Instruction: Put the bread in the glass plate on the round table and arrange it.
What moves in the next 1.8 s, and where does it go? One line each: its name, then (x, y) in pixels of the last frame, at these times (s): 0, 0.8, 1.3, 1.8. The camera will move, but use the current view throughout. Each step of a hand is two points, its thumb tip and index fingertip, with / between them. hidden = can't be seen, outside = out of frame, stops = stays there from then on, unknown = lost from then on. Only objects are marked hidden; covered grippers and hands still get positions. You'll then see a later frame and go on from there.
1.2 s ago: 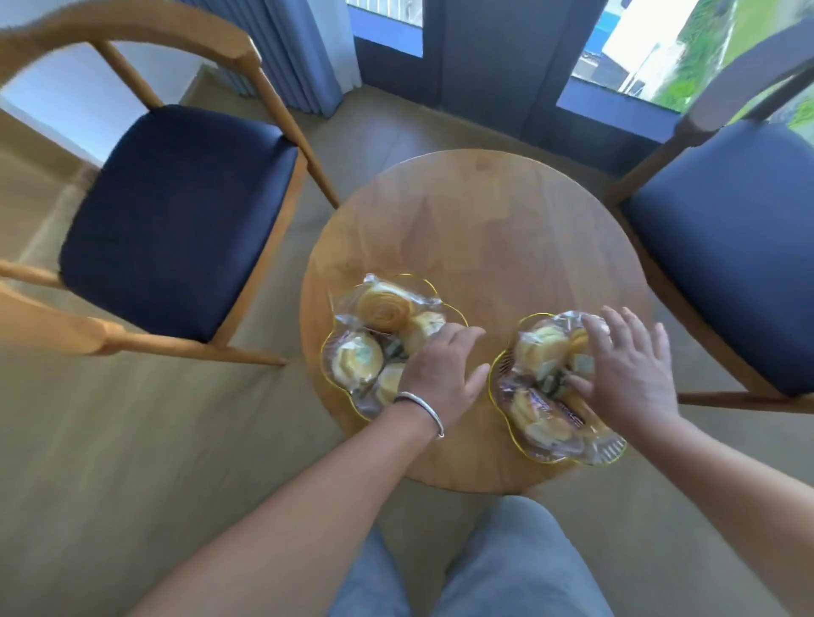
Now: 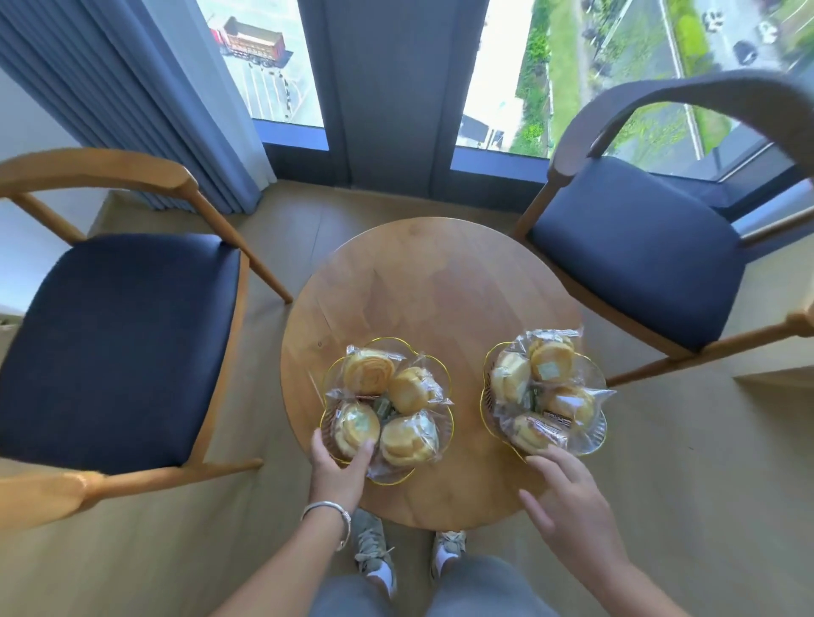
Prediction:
gold-rimmed glass plate of wrapped bread: (385, 410) (394, 404) (397, 395) (370, 370)
gold-rimmed glass plate of wrapped bread: (544, 396) (548, 402) (519, 397) (492, 376)
left hand: (372, 442)/(318, 427) (379, 431)/(326, 424) (379, 422)/(334, 415) (348, 395)/(309, 386)
right hand: (522, 507)/(527, 470) (546, 409)/(594, 376) (516, 399)/(569, 369) (489, 379)/(542, 353)

